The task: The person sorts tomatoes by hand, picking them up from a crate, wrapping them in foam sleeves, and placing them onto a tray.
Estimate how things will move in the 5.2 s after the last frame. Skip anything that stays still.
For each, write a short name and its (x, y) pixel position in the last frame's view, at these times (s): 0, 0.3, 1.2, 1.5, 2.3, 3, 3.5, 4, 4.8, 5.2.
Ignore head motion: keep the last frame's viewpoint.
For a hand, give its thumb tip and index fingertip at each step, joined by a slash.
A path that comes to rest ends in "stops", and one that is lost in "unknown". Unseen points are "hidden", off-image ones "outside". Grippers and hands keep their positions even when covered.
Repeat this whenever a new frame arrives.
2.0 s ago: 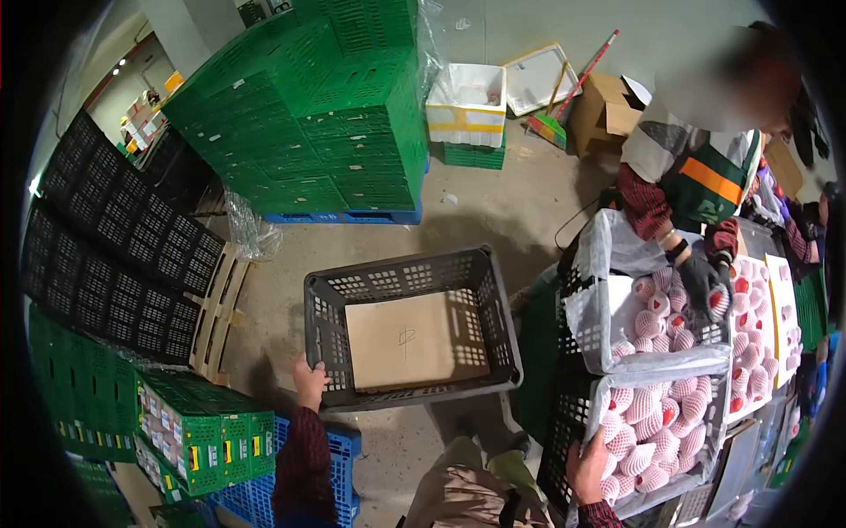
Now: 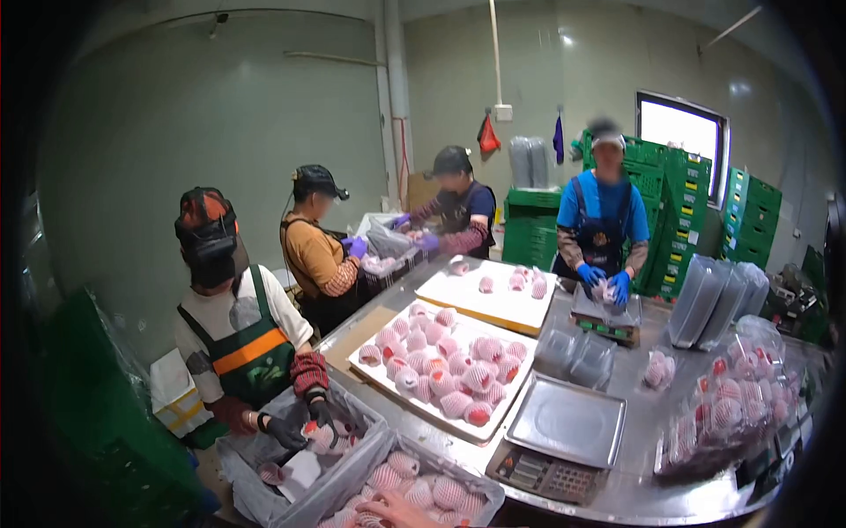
red tomato: hidden outside outside outside outside outside outside (437, 464) hidden hidden
white foam net sleeve: hidden outside outside outside outside outside outside (437, 462) hidden hidden
left hand: outside/(365, 524) outside/(349, 526) outside outside outside outside outside outside stops
right hand: outside/(361, 512) outside outside outside/(353, 523) outside outside outside/(382, 527) (426, 468)/(436, 451) (424, 456)/(416, 444) (432, 501)/(427, 484)

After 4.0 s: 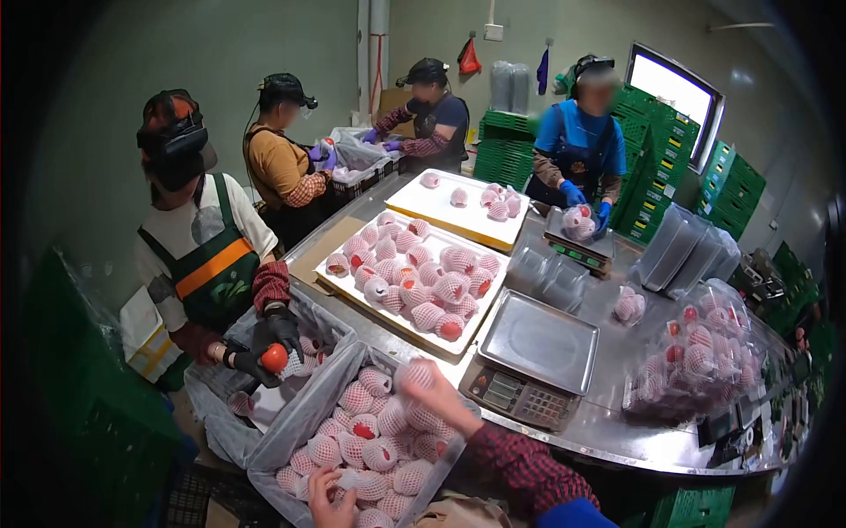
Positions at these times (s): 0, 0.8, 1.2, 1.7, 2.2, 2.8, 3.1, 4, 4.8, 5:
red tomato: hidden hidden hidden (299, 487) (292, 500) (317, 504) (319, 505) (314, 506) (281, 519) (200, 502)
white foam net sleeve: hidden hidden hidden (296, 472) (269, 483) (295, 491) (297, 494) (292, 492) (284, 512) (202, 497)
left hand: (350, 492)/(338, 476) (337, 488)/(331, 479) (338, 490)/(332, 480) (356, 483)/(338, 457) (366, 495)/(333, 470) (353, 494)/(335, 483) (379, 502)/(341, 478) (375, 507)/(335, 473) (293, 508)/(263, 481) (210, 502)/(190, 491)
right hand: (404, 383)/(412, 364) (399, 371)/(390, 357) (409, 422)/(403, 403) (356, 449)/(355, 450) (354, 467)/(344, 456) (371, 452)/(343, 456) (370, 458)/(347, 454) (365, 470)/(355, 466) outside (370, 507)/(363, 499)

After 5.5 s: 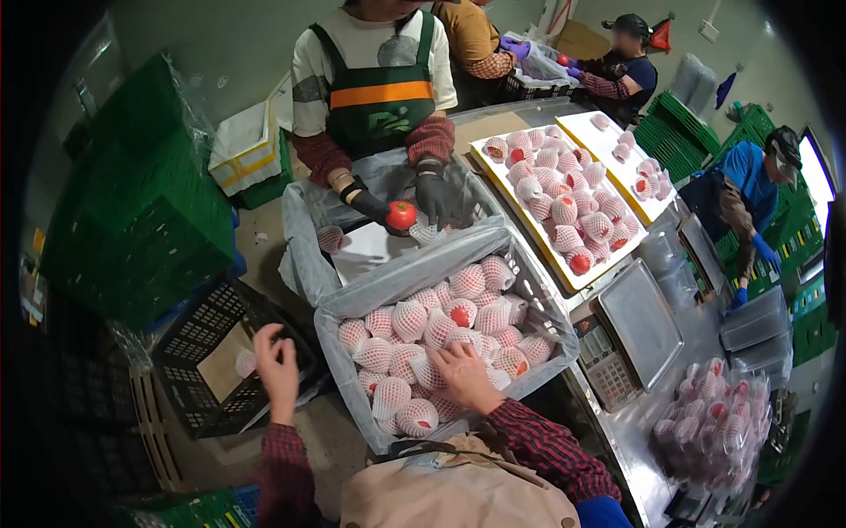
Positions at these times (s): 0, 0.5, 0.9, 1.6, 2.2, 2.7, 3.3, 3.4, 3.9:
red tomato: (246, 363) (221, 397) stops
white foam net sleeve: (246, 363) (221, 397) stops
red tomato: (431, 368) (414, 357) (430, 391) (449, 380) (467, 386) (470, 389) (500, 388) (503, 385) (480, 384)
white foam net sleeve: (431, 368) (417, 353) (445, 358) (410, 354) (427, 370) (438, 371) (431, 361) (444, 367) (461, 362)
left hand: (288, 343)/(279, 330) (410, 363)/(407, 337) (408, 397)/(427, 362) (413, 370)/(409, 344) (438, 400)/(429, 379) (470, 406)/(447, 365) (423, 378)/(421, 363) (447, 393)/(437, 366) (471, 413)/(453, 363)
right hand: (439, 383)/(436, 352) (426, 373)/(438, 340) (462, 342)/(455, 348) (478, 367)/(444, 368) (455, 407)/(473, 354) (457, 405)/(476, 359) (503, 414)/(491, 353) (528, 386)/(482, 354) (508, 365)/(478, 374)

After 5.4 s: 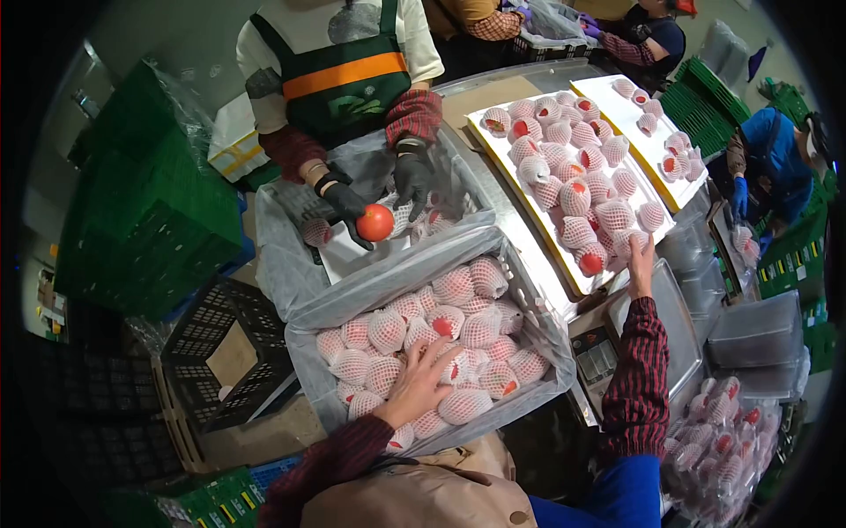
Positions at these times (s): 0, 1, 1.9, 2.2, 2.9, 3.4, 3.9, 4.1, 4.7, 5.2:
red tomato: (631, 243) (624, 269) stops
white foam net sleeve: (631, 243) (624, 269) stops
red tomato: (448, 367) (399, 416) (445, 433) (439, 444) (438, 438) (437, 428) (264, 388) (205, 368) hidden hidden
white foam net sleeve: (448, 366) (443, 390) (384, 400) (390, 409) (407, 419) (419, 410) (265, 383) (205, 365) hidden hidden
red tomato: hidden hidden hidden hidden hidden hidden hidden (362, 395) (385, 388) (393, 431)
white foam net sleeve: hidden hidden hidden hidden hidden hidden hidden (362, 395) (385, 388) (397, 421)
left hand: (448, 380)/(451, 347) (363, 415)/(408, 389) (387, 426)/(388, 418) (417, 453)/(398, 421) (434, 468)/(423, 421) (421, 473)/(416, 410) (278, 405)/(252, 380) (227, 380)/(204, 368) (391, 403)/(390, 368) (403, 435)/(387, 381)
right hand: (632, 237)/(649, 234) (463, 369)/(458, 370) (480, 413)/(437, 397) (476, 424)/(433, 408) (477, 401)/(435, 406) (468, 396)/(444, 396) (340, 481)/(333, 472) (406, 429)/(406, 421) (432, 420)/(435, 407) (418, 410)/(417, 403)

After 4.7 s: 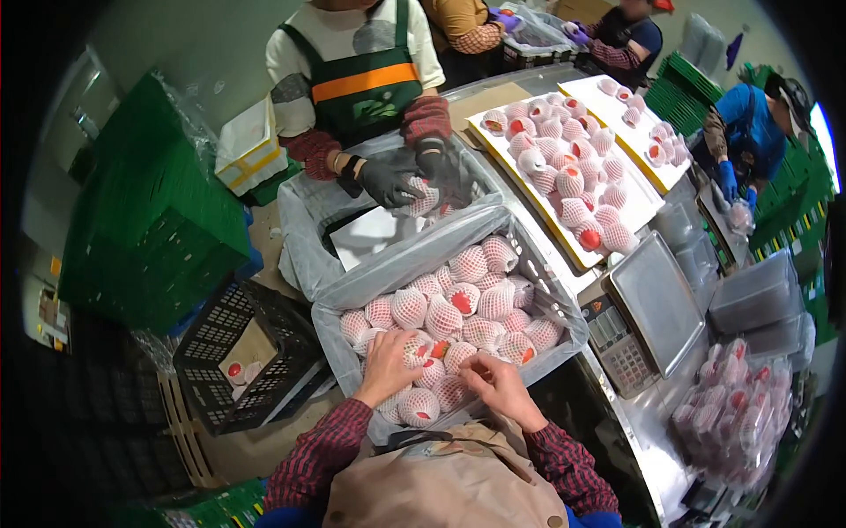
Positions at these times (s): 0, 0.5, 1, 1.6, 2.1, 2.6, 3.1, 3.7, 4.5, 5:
red tomato: (415, 350) (432, 371) (429, 384) (457, 366) (441, 374) (448, 375) (441, 384) (444, 369) (607, 203) hidden
white foam net sleeve: (415, 350) (435, 361) (457, 364) (411, 347) (398, 354) (403, 360) (421, 361) (447, 363) (606, 200) hidden
red tomato: hidden hidden hidden hidden hidden hidden hidden hidden (396, 373) (398, 349)
white foam net sleeve: hidden hidden hidden hidden hidden hidden hidden hidden (396, 373) (398, 349)
left hand: (419, 371)/(417, 335) (438, 383)/(418, 338) (418, 396)/(434, 355) (412, 364)/(407, 334) (371, 349)/(404, 338) (435, 396)/(429, 358) (435, 408)/(436, 367) (437, 392)/(427, 341) (396, 393)/(403, 361) (398, 372)/(396, 332)
right hand: (462, 376)/(463, 365) (452, 355)/(450, 350) (474, 338)/(465, 340) (485, 352)/(452, 344) (461, 389)/(451, 340) (472, 377)/(447, 357) (486, 350)/(466, 368) (472, 376)/(476, 361) (593, 211)/(613, 187) (491, 290)/(489, 278)

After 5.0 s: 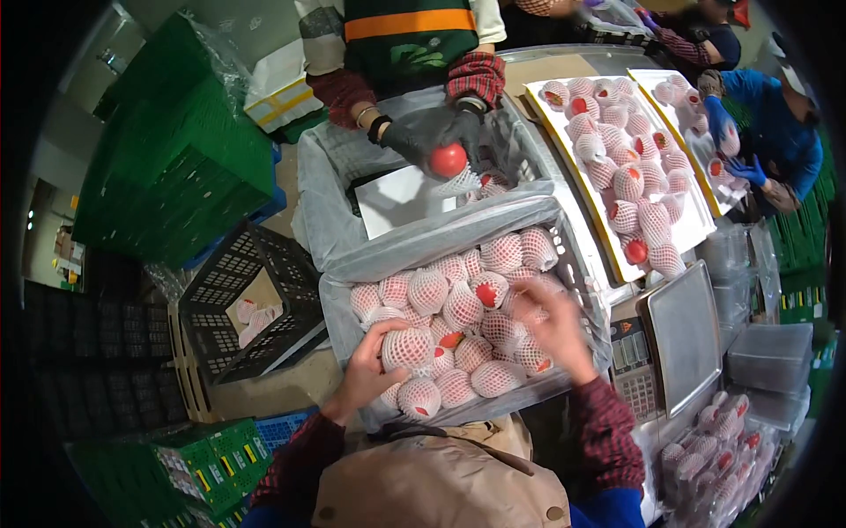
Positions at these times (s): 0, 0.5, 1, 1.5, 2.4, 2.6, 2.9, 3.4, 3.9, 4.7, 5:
red tomato: (407, 350) (423, 361) (425, 388) (434, 385) (458, 405) (451, 407) (449, 419) (437, 387) (653, 265) hidden hidden
white foam net sleeve: (407, 350) (423, 357) (447, 380) (407, 359) (434, 381) (426, 381) (466, 400) (443, 385) (653, 265) hidden hidden
red tomato in white foam net: hidden hidden hidden hidden hidden hidden hidden hidden (415, 364) (449, 386) (485, 408)
left hand: (403, 373)/(407, 332) (427, 370)/(414, 329) (407, 382)/(432, 355) (423, 432)/(427, 370) (456, 436)/(438, 391) (448, 440)/(435, 378) (426, 452)/(444, 378) (443, 399)/(432, 364) (436, 378)/(429, 344) (424, 372)/(444, 354) (461, 361)/(498, 371)
right hand: (524, 304)/(524, 288) (446, 368)/(442, 344) (478, 373)/(466, 363) (479, 383)/(460, 369) (451, 417)/(476, 379) (469, 420)/(485, 378) (477, 390)/(456, 372) (503, 397)/(494, 375) (640, 279)/(643, 265) (564, 338)/(560, 301) (507, 395)/(509, 387)

